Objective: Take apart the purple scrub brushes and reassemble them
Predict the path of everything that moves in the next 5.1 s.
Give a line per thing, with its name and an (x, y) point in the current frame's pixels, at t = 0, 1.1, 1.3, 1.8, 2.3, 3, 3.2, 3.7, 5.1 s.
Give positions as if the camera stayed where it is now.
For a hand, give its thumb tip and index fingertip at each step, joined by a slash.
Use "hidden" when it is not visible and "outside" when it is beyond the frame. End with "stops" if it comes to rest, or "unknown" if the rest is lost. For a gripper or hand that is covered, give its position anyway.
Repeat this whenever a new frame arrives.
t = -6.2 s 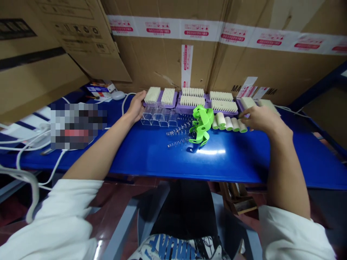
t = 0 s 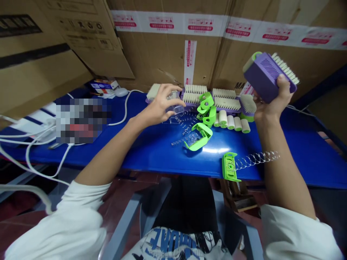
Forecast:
purple scrub brush: (269, 77) (263, 80) (267, 79) (267, 80) (268, 81) (256, 79) (251, 77) (247, 79) (223, 113)
green end cap with spring: (230, 166) (230, 166) (230, 166) (238, 156) (239, 147) (228, 138) (226, 137) (220, 132) (219, 137)
clear plastic cover: (173, 101) (168, 109) (170, 108) (170, 108) (170, 108) (170, 108) (170, 108) (170, 108) hidden
white lint roller with green ends: (252, 62) (244, 67) (250, 65) (251, 66) (252, 66) (237, 67) (227, 68) (223, 71) (193, 93)
left hand: (175, 110)/(183, 106) (174, 111)/(179, 106) (226, 172)/(229, 173) (234, 167)/(231, 166) (244, 160)/(227, 153) (228, 137)/(216, 133) (231, 138)/(217, 132) (225, 139)/(216, 131) (204, 92)/(206, 87)
right hand: (277, 83)/(278, 77) (269, 84)/(273, 82) (274, 84)/(277, 79) (272, 83)/(275, 82) (280, 81)/(279, 85) (266, 80)/(266, 81) (263, 78)/(264, 79) (252, 83)/(251, 76) (228, 118)/(216, 75)

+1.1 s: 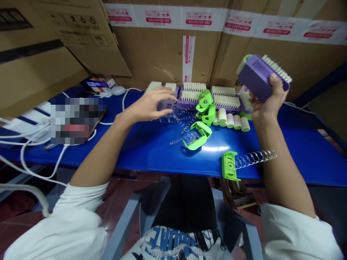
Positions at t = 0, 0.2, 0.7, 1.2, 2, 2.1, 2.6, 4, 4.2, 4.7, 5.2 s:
purple scrub brush: (264, 77) (268, 76) (268, 77) (269, 78) (257, 76) (251, 74) (248, 76) (223, 112) (217, 109) (213, 109) (208, 119)
green end cap with spring: (230, 165) (230, 165) (238, 155) (239, 146) (228, 137) (226, 135) (219, 131) (219, 134) stops
white lint roller with green ends: (244, 64) (251, 61) (252, 63) (253, 62) (237, 63) (227, 64) (223, 67) (191, 90) (187, 89) (189, 96) (187, 93)
left hand: (172, 110)/(177, 104) (225, 172)/(228, 173) (234, 166)/(230, 165) (243, 159)/(226, 152) (228, 135)/(215, 132) (230, 137)/(216, 131) (224, 138)/(216, 130) (203, 89)/(205, 84) (201, 87)/(203, 87) (200, 99)/(203, 95) (194, 84)/(186, 94)
right hand: (270, 81)/(274, 79) (275, 81)/(279, 76) (273, 80)/(276, 79) (281, 77)/(280, 82) (267, 77)/(267, 78) (264, 74)/(265, 76) (252, 80)/(252, 72) (227, 116)/(215, 71) (198, 118)/(194, 73) (196, 118)/(199, 83) (194, 118)/(175, 74)

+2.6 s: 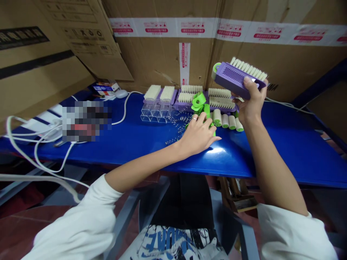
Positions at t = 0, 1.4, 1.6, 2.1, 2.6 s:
purple scrub brush: (240, 78) (211, 111) (206, 108) (202, 109) (198, 118)
white lint roller with green ends: (216, 71) (181, 92) (178, 91) (180, 98) (179, 94)
left hand: (219, 137)/(211, 130) (193, 91)/(196, 87) (191, 89)/(195, 89) (188, 100)/(195, 97) (184, 87)/(180, 96)
right hand: (244, 82)/(244, 75) (208, 114)/(198, 75) (186, 116)/(180, 77) (186, 117)/(187, 86) (186, 117)/(167, 78)

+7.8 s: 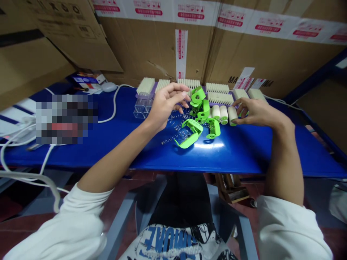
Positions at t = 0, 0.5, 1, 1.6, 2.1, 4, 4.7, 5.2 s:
purple scrub brush: (241, 95) (241, 95) (241, 95) (241, 98) (241, 99) (287, 69) (254, 72) (221, 88)
green end cap with spring: hidden hidden hidden (240, 112) hidden (307, 92) (276, 87) (245, 105)
clear plastic cover: hidden hidden hidden hidden hidden (274, 46) (207, 69) (174, 84)
white lint roller with green ends: hidden hidden hidden hidden hidden hidden (209, 70) (192, 86)
left hand: (187, 95)/(188, 91) (188, 98)/(189, 93) (188, 100)/(191, 94) (189, 101)/(190, 94) (185, 96)/(186, 91) (240, 61)/(254, 37) (216, 87)/(212, 66) (182, 94)/(179, 67)
right hand: (232, 122)/(232, 110) (230, 124)/(229, 112) (229, 124)/(231, 110) (239, 99)/(252, 89) (234, 101)/(246, 93) (315, 77)/(298, 85) (247, 92)/(265, 70) (235, 107)/(259, 67)

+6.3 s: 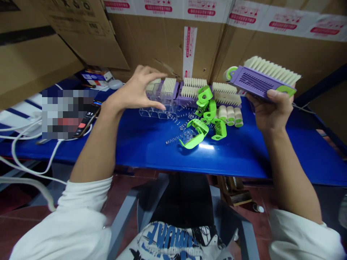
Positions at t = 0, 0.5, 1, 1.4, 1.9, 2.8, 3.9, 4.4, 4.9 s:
purple scrub brush: (264, 79) (221, 100) (217, 101) (221, 103) (231, 107) (227, 101) (222, 106) (212, 82) (172, 48)
green end cap with spring: (286, 91) (245, 110) (252, 114) (258, 118) (265, 122) (260, 114) hidden (249, 101) (218, 116)
white lint roller with green ends: (231, 74) (185, 109) (188, 110) (190, 109) (189, 101) (185, 98) (201, 117) (174, 89) (141, 65)
left hand: (159, 98)/(158, 76) (201, 116)/(209, 85) (199, 112)/(205, 89) (202, 117)/(208, 89) (204, 126)/(205, 93) (202, 122)/(202, 94) (197, 114)/(214, 103) (189, 103)/(183, 71) (161, 76)/(148, 57)
right hand: (266, 95)/(283, 73) (229, 121)/(238, 79) (229, 111)/(234, 84) (236, 115)/(236, 85) (281, 127)/(230, 90) (280, 118)/(224, 92) (228, 118)/(233, 95) (250, 102)/(250, 86) (203, 123)/(211, 107)

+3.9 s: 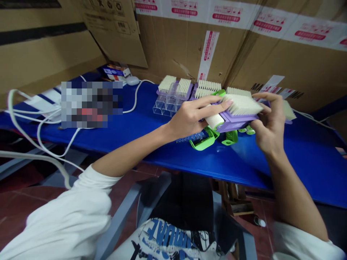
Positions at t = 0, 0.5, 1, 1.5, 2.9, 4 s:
purple scrub brush: (239, 112) (231, 87) (194, 51) (213, 73) (214, 86) hidden
green end cap with spring: hidden (267, 109) (232, 121) (224, 124) (224, 128) (224, 128)
white lint roller with green ends: (215, 121) (193, 90) (162, 65) (180, 78) (197, 89) (186, 69)
left hand: (212, 117)/(232, 107) (206, 105)/(205, 74) (180, 76)/(169, 58) (196, 98)/(190, 68) (204, 105)/(201, 78) (186, 80)/(181, 63)
right hand: (242, 125)/(250, 102) (267, 110)/(269, 94) (216, 126)/(226, 112) (213, 131)/(221, 112) (195, 97)/(189, 84) unknown

